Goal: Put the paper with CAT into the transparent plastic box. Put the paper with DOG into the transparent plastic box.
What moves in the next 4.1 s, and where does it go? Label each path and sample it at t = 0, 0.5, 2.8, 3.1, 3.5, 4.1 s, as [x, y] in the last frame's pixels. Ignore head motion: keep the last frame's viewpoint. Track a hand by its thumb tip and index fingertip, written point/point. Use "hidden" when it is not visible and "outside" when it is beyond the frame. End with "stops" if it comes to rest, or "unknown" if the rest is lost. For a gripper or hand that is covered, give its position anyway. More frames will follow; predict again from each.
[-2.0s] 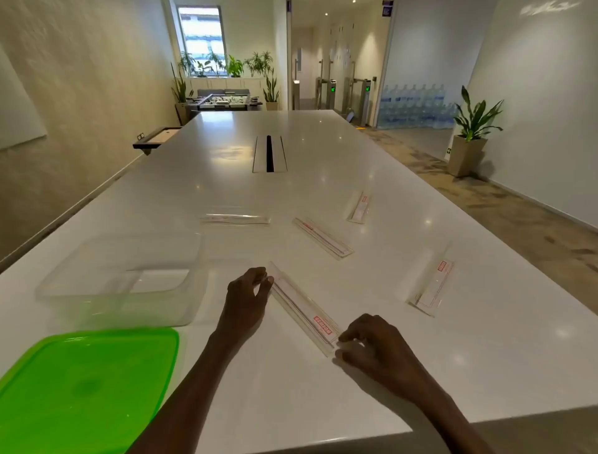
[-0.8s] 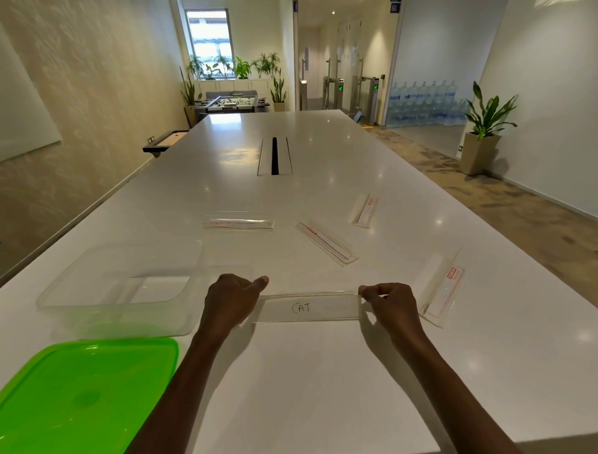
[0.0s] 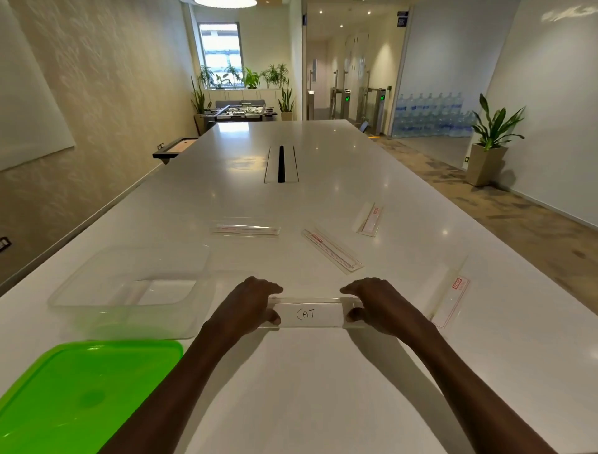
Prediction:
CAT paper in clear holder: [313, 314] [311, 313] [127, 318] [136, 318] stops
left hand: [277, 324]/[280, 288] [273, 318]/[282, 305] [99, 309]/[113, 303] [122, 282]/[135, 268] [194, 184]/[190, 177] [287, 224]/[293, 221]
right hand: [349, 315]/[341, 289] [354, 316]/[341, 304] [170, 300]/[179, 300] [145, 282]/[164, 269] [213, 240]/[224, 229] [350, 263]/[361, 259]

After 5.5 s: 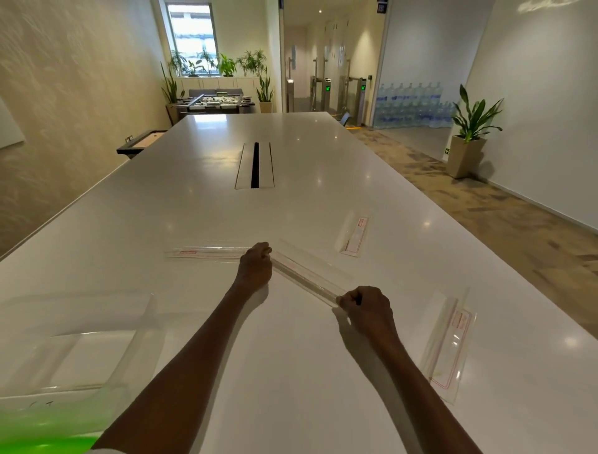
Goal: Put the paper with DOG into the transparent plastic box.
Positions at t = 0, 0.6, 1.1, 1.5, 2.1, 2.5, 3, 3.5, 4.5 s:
DOG paper in clear holder: [305, 274] [298, 303] [296, 303] [292, 302] [295, 300] [252, 274] [92, 285] [88, 320] [109, 342]
left hand: [264, 258]/[273, 251] [253, 265]/[250, 278] [264, 294]/[257, 277] [256, 306]/[262, 287] [249, 302]/[252, 298] [199, 286]/[214, 263] [5, 299]/[36, 270] [3, 337]/[33, 305] [33, 361]/[60, 334]
right hand: [341, 299]/[345, 309] [343, 291]/[350, 297] [330, 278]/[341, 276] [336, 313]/[328, 301] [338, 309]/[330, 294] [297, 283]/[293, 261] [122, 306]/[131, 274] [105, 333]/[104, 300] [119, 356]/[119, 327]

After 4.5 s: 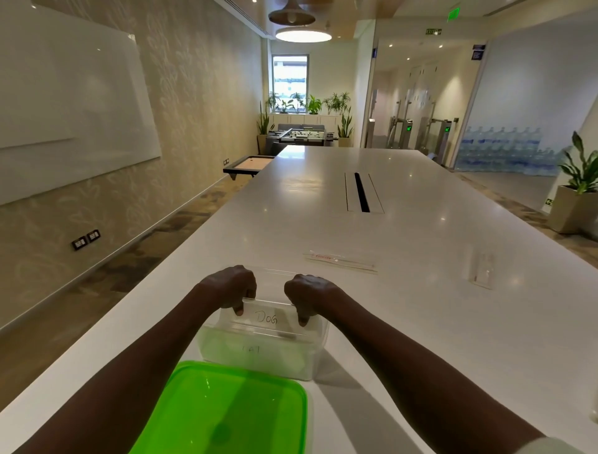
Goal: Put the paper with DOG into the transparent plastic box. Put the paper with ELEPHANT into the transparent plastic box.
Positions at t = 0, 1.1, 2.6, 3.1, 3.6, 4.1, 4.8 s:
ELEPHANT paper in clear holder: outside outside outside outside [586, 382] outside outside
left hand: [235, 315]/[249, 300] [435, 262]/[424, 262] outside/[592, 365] [595, 367]/[582, 366] [552, 340]/[552, 330] [560, 344]/[534, 335] [553, 342]/[528, 339]
right hand: [301, 325]/[296, 303] [451, 301]/[451, 282] outside outside outside outside outside

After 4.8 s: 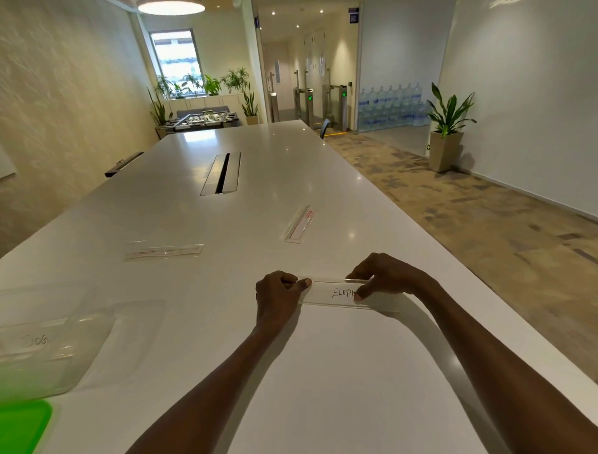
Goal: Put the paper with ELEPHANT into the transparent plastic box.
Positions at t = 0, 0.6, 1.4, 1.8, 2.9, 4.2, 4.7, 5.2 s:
ELEPHANT paper in clear holder: [348, 293] [348, 293] [348, 292] [324, 278] [1, 294] [3, 377] stops
left hand: [309, 279]/[297, 282] [313, 291]/[311, 264] [311, 294]/[318, 282] [286, 283]/[292, 270] outside outside outside [99, 264]/[99, 255]
right hand: [360, 301]/[348, 287] [383, 298]/[372, 268] [394, 301]/[378, 290] [367, 286]/[358, 275] [58, 290]/[67, 273] [48, 334]/[48, 345] [2, 337]/[18, 320] [127, 271]/[132, 258]

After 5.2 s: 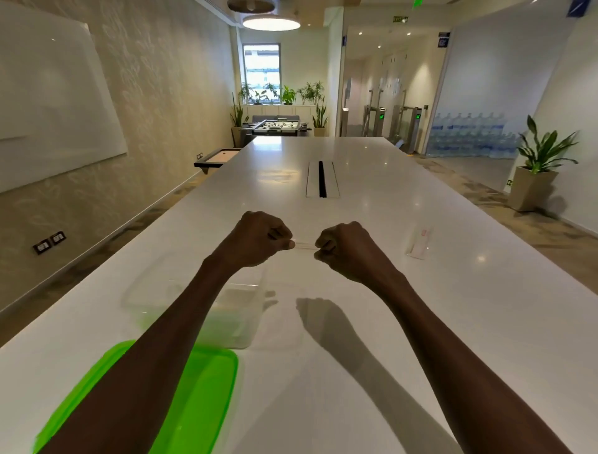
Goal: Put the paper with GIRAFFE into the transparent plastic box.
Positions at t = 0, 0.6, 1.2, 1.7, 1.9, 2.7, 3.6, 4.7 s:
GIRAFFE paper in clear holder: [420, 242] [420, 242] [420, 242] [422, 235] [422, 234] [408, 275] [403, 288] [407, 287]
left hand: [292, 244]/[289, 237] [374, 246]/[377, 246] [366, 243]/[362, 230] [371, 246]/[363, 236] [373, 245]/[365, 234] [377, 250]/[364, 239] [367, 270]/[360, 265] [378, 287]/[380, 276]
right hand: [316, 255]/[317, 245] [407, 258]/[410, 261] [405, 240]/[419, 244] [418, 244]/[419, 247] [430, 248]/[432, 247] [448, 276]/[442, 276] [445, 274]/[451, 285] [448, 296]/[438, 287]

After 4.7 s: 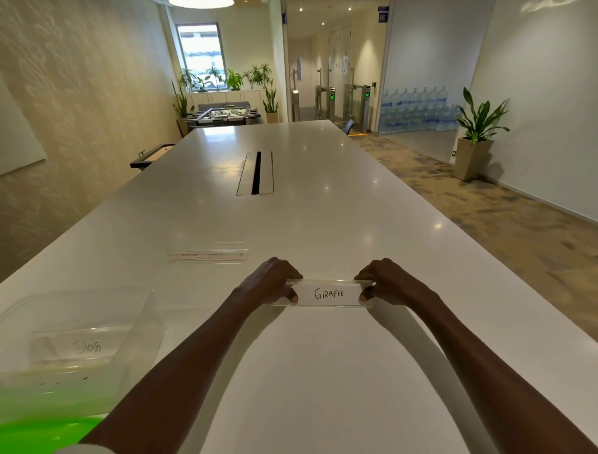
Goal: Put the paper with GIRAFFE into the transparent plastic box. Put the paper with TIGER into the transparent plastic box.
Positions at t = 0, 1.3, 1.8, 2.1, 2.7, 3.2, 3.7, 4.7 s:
GIRAFFE paper in clear holder: [328, 293] [191, 272] [47, 312] [60, 321] [88, 341] stops
left hand: [295, 299]/[299, 285] [144, 282]/[160, 255] outside/[17, 297] [8, 336]/[33, 308] [38, 353]/[65, 331] [48, 346]/[70, 317] [99, 245]/[110, 246] [185, 262]/[169, 258]
right hand: [368, 299]/[359, 289] [243, 275]/[235, 256] [101, 316]/[105, 290] [103, 321]/[103, 299] [129, 338]/[124, 323] [119, 334]/[119, 317] [149, 273]/[160, 264] [258, 264]/[257, 257]

